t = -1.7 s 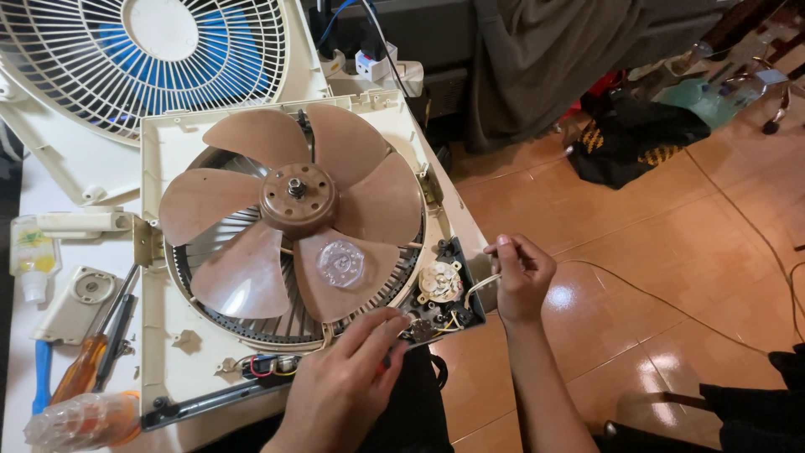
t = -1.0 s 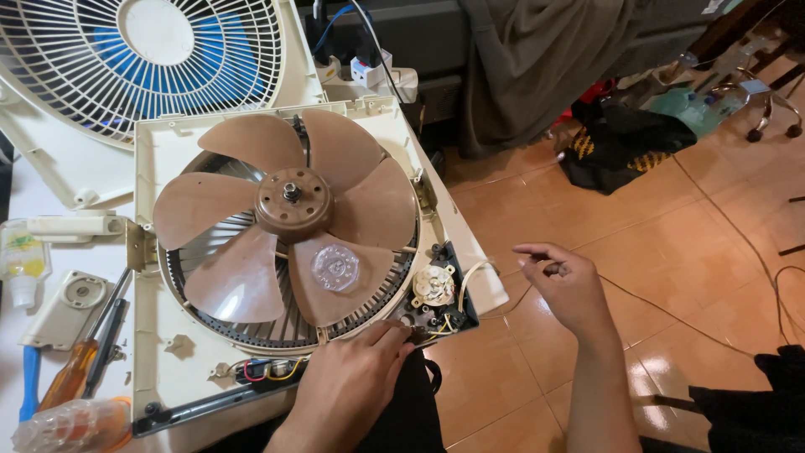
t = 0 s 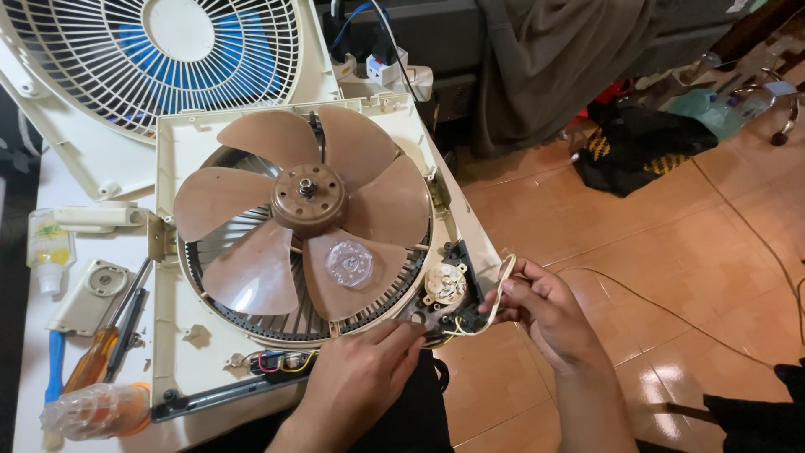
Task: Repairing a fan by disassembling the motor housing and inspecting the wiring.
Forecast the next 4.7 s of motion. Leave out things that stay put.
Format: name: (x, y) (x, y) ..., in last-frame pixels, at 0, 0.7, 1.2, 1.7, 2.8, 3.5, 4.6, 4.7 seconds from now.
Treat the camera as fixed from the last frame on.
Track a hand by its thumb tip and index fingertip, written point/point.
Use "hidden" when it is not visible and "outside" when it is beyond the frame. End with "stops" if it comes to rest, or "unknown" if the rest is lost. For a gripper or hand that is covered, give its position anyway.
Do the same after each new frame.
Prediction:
white power cord: (502, 282) (521, 306) (543, 269) stops
red-handled screwdriver: hidden (372, 385) (249, 395) (245, 380) (222, 391) (223, 388) (202, 382) (203, 383)
left hand: (415, 346)/(415, 339) (376, 378)/(382, 342) (279, 382)/(273, 351) (269, 369)/(269, 352) (251, 380)/(244, 367) (256, 374)/(254, 348) (237, 364)/(235, 338) (239, 367)/(237, 338)
right hand: (508, 286)/(497, 280) (494, 342)/(511, 372) (362, 365)/(367, 344) (344, 351)/(345, 343) (339, 351)/(337, 341) (419, 321)/(423, 291) (442, 321)/(430, 273) (442, 321)/(429, 273)

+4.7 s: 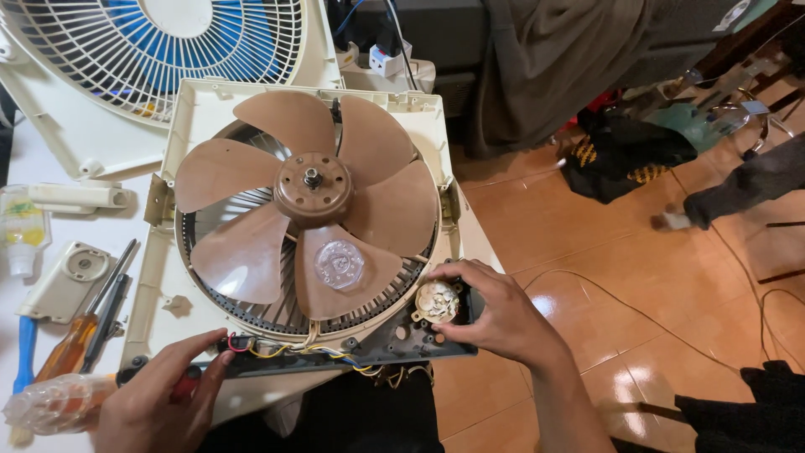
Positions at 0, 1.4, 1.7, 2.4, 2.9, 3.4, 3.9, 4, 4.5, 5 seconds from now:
red-handled screwdriver: (184, 386) (183, 394) (184, 393) (218, 389) hidden hidden hidden hidden hidden hidden
left hand: (223, 369)/(223, 338) (224, 375)/(218, 339) (223, 377)/(217, 342) (238, 371)/(243, 337) (368, 353)/(377, 329) (396, 335)/(396, 313) (391, 325)/(395, 304) (393, 324)/(395, 309) (406, 315)/(397, 319) (401, 317)/(400, 307)

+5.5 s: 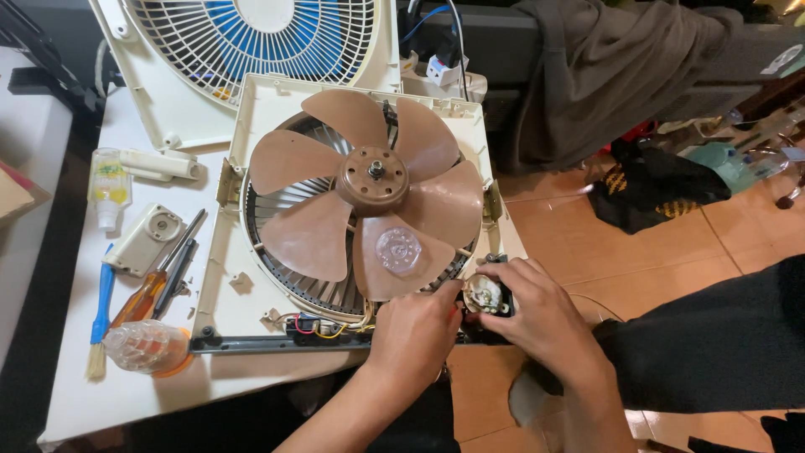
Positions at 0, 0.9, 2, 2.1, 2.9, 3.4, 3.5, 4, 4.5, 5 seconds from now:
clear plastic blade cap: (399, 250) (399, 250) (367, 286) (365, 289) (248, 183) (230, 150) (215, 152) (130, 221) (179, 233) (176, 219)
red-handled screwdriver: hidden (373, 328) (294, 318) (312, 309) (271, 257) (9, 294) (6, 275) (97, 233) (110, 204) (124, 176)
round cream fan timer mechanism: (483, 293) (469, 293) hidden hidden hidden hidden hidden hidden (433, 252) hidden
left hand: (453, 309)/(452, 290) (401, 323)/(411, 310) (330, 314)/(335, 272) (337, 306)/(344, 274) (276, 274)/(272, 231) (55, 301)/(20, 261) (51, 282)/(21, 245) (142, 242)/(124, 210) (161, 249)/(182, 224) (144, 188)/(140, 150)
right hand: (485, 320)/(479, 272) (467, 322)/(457, 270) (366, 323)/(375, 286) (362, 324)/(371, 291) (268, 190)/(242, 167) (244, 149)/(226, 140) (236, 159)/(209, 144) (200, 217)/(221, 196) (251, 267)/(261, 240) (360, 288)/(344, 249)

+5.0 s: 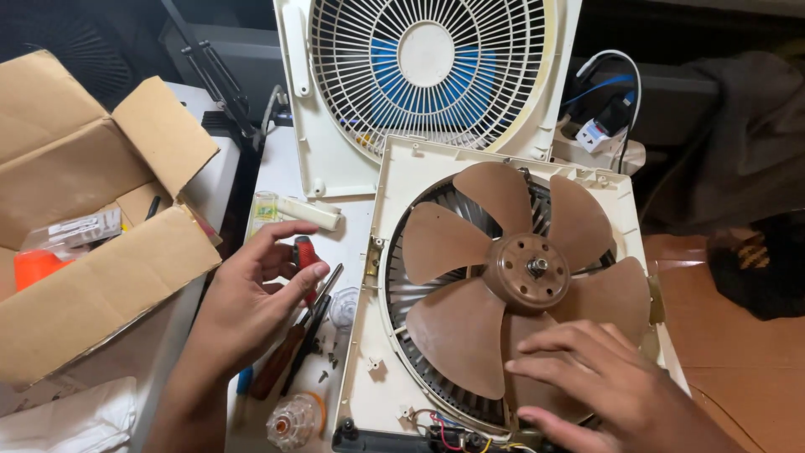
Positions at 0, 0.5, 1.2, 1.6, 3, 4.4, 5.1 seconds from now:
red-handled screwdriver: (306, 262) (329, 290) (348, 310) stops
slim black screwdriver: (308, 337) (309, 328) (309, 317) (320, 324) (377, 232) (381, 227) (388, 226)
left hand: (323, 277)/(321, 235) (331, 302)/(332, 272) (293, 352)/(286, 350) (305, 357)/(285, 360) (375, 260)/(389, 219) (382, 237)/(392, 190) (388, 233)/(398, 222)
right hand: (529, 421)/(515, 372) (509, 433)/(502, 417) (344, 279)/(334, 275) (337, 258)/(316, 251) (381, 222)/(367, 205) (400, 237)/(410, 247) (396, 247)/(408, 251)

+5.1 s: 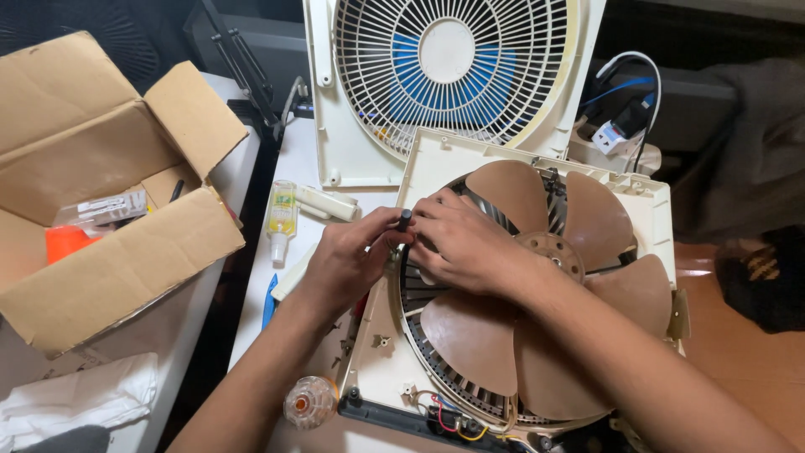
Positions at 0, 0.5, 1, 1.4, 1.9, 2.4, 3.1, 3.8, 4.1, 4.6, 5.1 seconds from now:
left hand: (404, 230)/(414, 220) (400, 233)/(413, 224) (401, 222)/(412, 229) (404, 230)/(405, 224) (405, 239)/(414, 231) (406, 245)/(404, 246) (405, 248)/(402, 242) (398, 250)/(403, 246) (400, 250)/(403, 245) (392, 243)/(407, 243) (404, 245)/(404, 238)
right hand: (410, 245)/(422, 250) (411, 219)/(410, 194) (399, 218)/(398, 218) (398, 221)/(389, 217) (400, 225)/(400, 205) (400, 231)/(388, 223) (395, 227)/(398, 211) (400, 235)/(392, 232) (397, 239)/(395, 230) (395, 229)/(388, 230) (399, 240)/(390, 223)

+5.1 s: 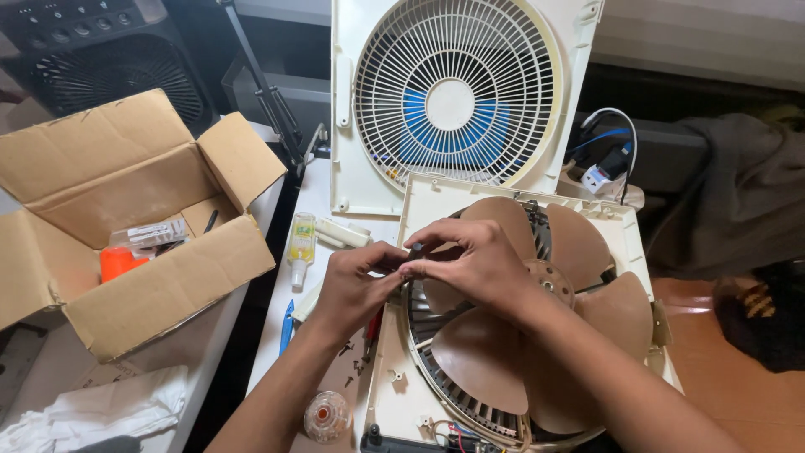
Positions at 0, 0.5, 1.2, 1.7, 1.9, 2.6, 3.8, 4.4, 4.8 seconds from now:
slim black screwdriver: (415, 252) (408, 262) (403, 265) (404, 266) (389, 259) (392, 256) (393, 259) (392, 255) (386, 253)
left hand: (415, 270)/(415, 263) (413, 273)/(412, 268) (405, 279)/(411, 265) (405, 277)/(406, 278) (415, 273)/(399, 273) (409, 275)/(404, 268) (405, 276)/(408, 266) (413, 273)/(400, 269) (407, 272)/(402, 263)
right hand: (412, 265)/(405, 248) (412, 258)/(399, 254) (405, 264)/(389, 259) (409, 258)/(392, 258) (399, 258)/(393, 246) (402, 255)/(393, 248) (404, 258)/(393, 247) (419, 269)/(414, 263) (411, 278)/(415, 280)

